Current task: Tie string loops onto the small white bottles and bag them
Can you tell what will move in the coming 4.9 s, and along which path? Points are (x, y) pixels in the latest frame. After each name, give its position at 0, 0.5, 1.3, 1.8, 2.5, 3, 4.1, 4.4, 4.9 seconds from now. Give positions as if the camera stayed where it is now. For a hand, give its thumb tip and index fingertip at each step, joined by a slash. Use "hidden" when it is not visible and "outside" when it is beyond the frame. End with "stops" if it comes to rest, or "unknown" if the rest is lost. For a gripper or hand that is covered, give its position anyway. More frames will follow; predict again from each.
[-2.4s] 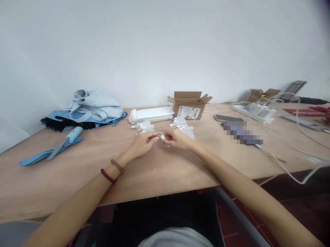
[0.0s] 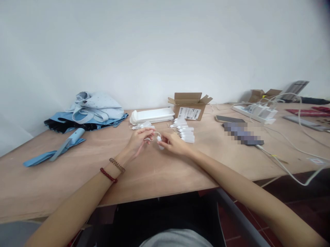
left hand: (154, 132)/(155, 131) (157, 135)/(157, 133) (157, 133)/(157, 134) (157, 134)/(158, 134) (157, 133)/(157, 134) (157, 133)/(158, 135) stops

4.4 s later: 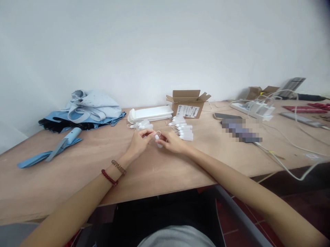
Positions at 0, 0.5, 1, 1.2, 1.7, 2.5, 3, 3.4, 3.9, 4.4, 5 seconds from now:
small white bottle with string loop: (158, 141) (159, 141) (158, 142) (158, 141) (151, 136) (147, 137) (147, 137) (147, 137) hidden hidden hidden
small white bottle with string loop: (187, 138) (187, 138) (187, 138) (187, 138) (187, 138) (187, 138) (182, 137) (181, 139) (165, 140) (162, 142) (162, 143)
left hand: (157, 133)/(157, 135) (157, 134)/(157, 135) (157, 134)/(158, 136) (156, 133)/(156, 133) (145, 130)/(143, 133) (137, 127)/(136, 127) (142, 128)/(143, 126) (148, 131)/(149, 129) (156, 133)/(156, 130) (157, 133)/(158, 132) (157, 133)/(158, 133)
right hand: (156, 142)/(161, 142) (156, 142)/(161, 142) (156, 142)/(160, 142) (156, 141)/(160, 142) (160, 139)/(162, 140) (179, 127)/(178, 128) (182, 141)/(179, 138) (176, 137)/(174, 137) (163, 136)/(163, 135) (159, 138)/(159, 137) (158, 139)/(158, 138)

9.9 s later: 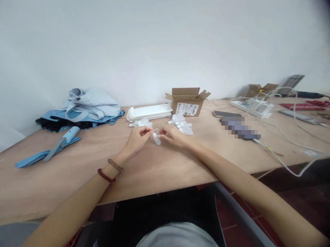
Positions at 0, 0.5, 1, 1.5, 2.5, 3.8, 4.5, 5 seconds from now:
small white bottle with string loop: (156, 139) (144, 135) (144, 135) (144, 135) hidden hidden hidden hidden
small white bottle with string loop: (187, 132) (187, 132) (187, 132) (184, 131) (161, 139) (157, 141) stops
left hand: (154, 132)/(154, 132) (135, 127)/(135, 127) (138, 130)/(136, 131) (138, 126)/(139, 129) (153, 129)/(153, 131) (155, 131)/(155, 134) stops
right hand: (158, 135)/(161, 136) (175, 126)/(173, 127) (178, 125)/(177, 126) (186, 130)/(185, 129) (158, 136)/(160, 135) (155, 139)/(157, 137) stops

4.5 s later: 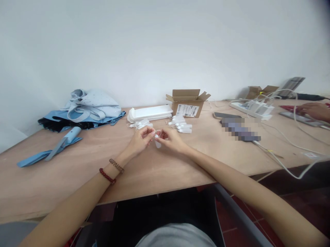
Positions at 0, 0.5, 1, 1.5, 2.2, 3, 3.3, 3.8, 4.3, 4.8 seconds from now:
small white bottle with string loop: (158, 141) (158, 142) (158, 141) (158, 142) (158, 142) (151, 137) (145, 136) stops
small white bottle with string loop: (186, 130) (186, 130) (186, 130) (186, 130) (186, 130) (186, 130) (186, 130) (186, 130) (183, 131) (177, 130)
left hand: (157, 133)/(155, 135) (157, 133)/(155, 135) (156, 134)/(156, 134) (157, 133)/(158, 136) (158, 134)/(158, 135) (143, 130)/(143, 133) (130, 123)/(129, 124) (137, 126)/(137, 124) (135, 127)/(135, 124) (134, 128)/(136, 122)
right hand: (156, 139)/(159, 138) (156, 139)/(159, 138) (156, 138)/(158, 137) (156, 139)/(159, 138) (156, 139)/(161, 138) (158, 141)/(158, 140) (171, 129)/(168, 128) (184, 126)/(181, 124) (186, 133)/(182, 131) (177, 130)/(175, 130)

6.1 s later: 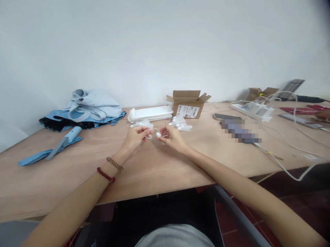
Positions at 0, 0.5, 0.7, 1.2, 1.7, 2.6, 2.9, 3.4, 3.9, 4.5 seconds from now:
left hand: (154, 130)/(152, 131) (155, 131)/(154, 134) (156, 131)/(154, 133) (153, 132)/(154, 135) (153, 133)/(155, 136) (157, 134)/(156, 136) (157, 135)/(158, 137) (157, 136)/(158, 137) (157, 136)/(158, 139) (157, 134)/(158, 134)

